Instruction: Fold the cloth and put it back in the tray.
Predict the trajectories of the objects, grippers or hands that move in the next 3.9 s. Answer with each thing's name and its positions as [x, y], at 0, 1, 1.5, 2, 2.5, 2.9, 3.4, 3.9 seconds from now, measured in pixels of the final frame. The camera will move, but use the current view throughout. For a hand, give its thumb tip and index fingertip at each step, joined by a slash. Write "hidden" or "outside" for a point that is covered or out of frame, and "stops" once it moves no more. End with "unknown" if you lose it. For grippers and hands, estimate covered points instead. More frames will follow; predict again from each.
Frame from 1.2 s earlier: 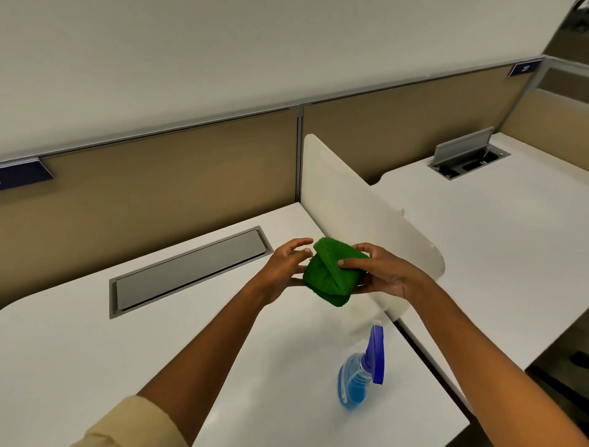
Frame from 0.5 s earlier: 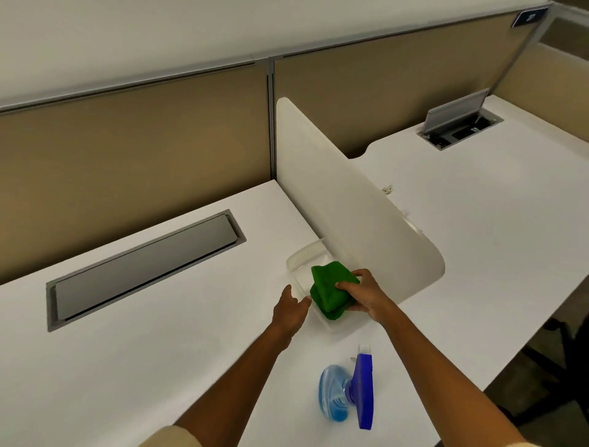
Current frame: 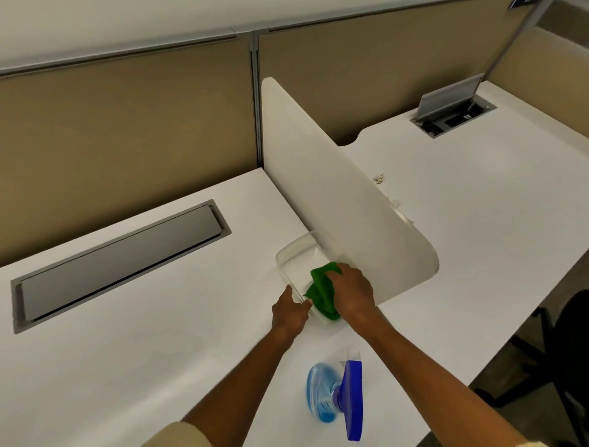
green cloth: [324, 290] [323, 302] [333, 303] stops
blue spray bottle: [334, 394] [334, 394] [334, 394] [333, 406] [342, 334] [326, 240] [314, 247] [314, 253]
left hand: [312, 297]/[292, 285] [318, 295]/[291, 274] [316, 331]/[287, 287] [317, 352]/[291, 304] [300, 344]/[276, 289] [310, 329]/[293, 284] [312, 318]/[298, 276] [305, 302]/[287, 266]
right hand: [327, 293]/[331, 272] [313, 294]/[314, 265] [353, 393]/[332, 343] [331, 425]/[328, 366] [343, 323]/[351, 297] [324, 226]/[342, 214] [309, 230]/[328, 227] [303, 245]/[332, 233]

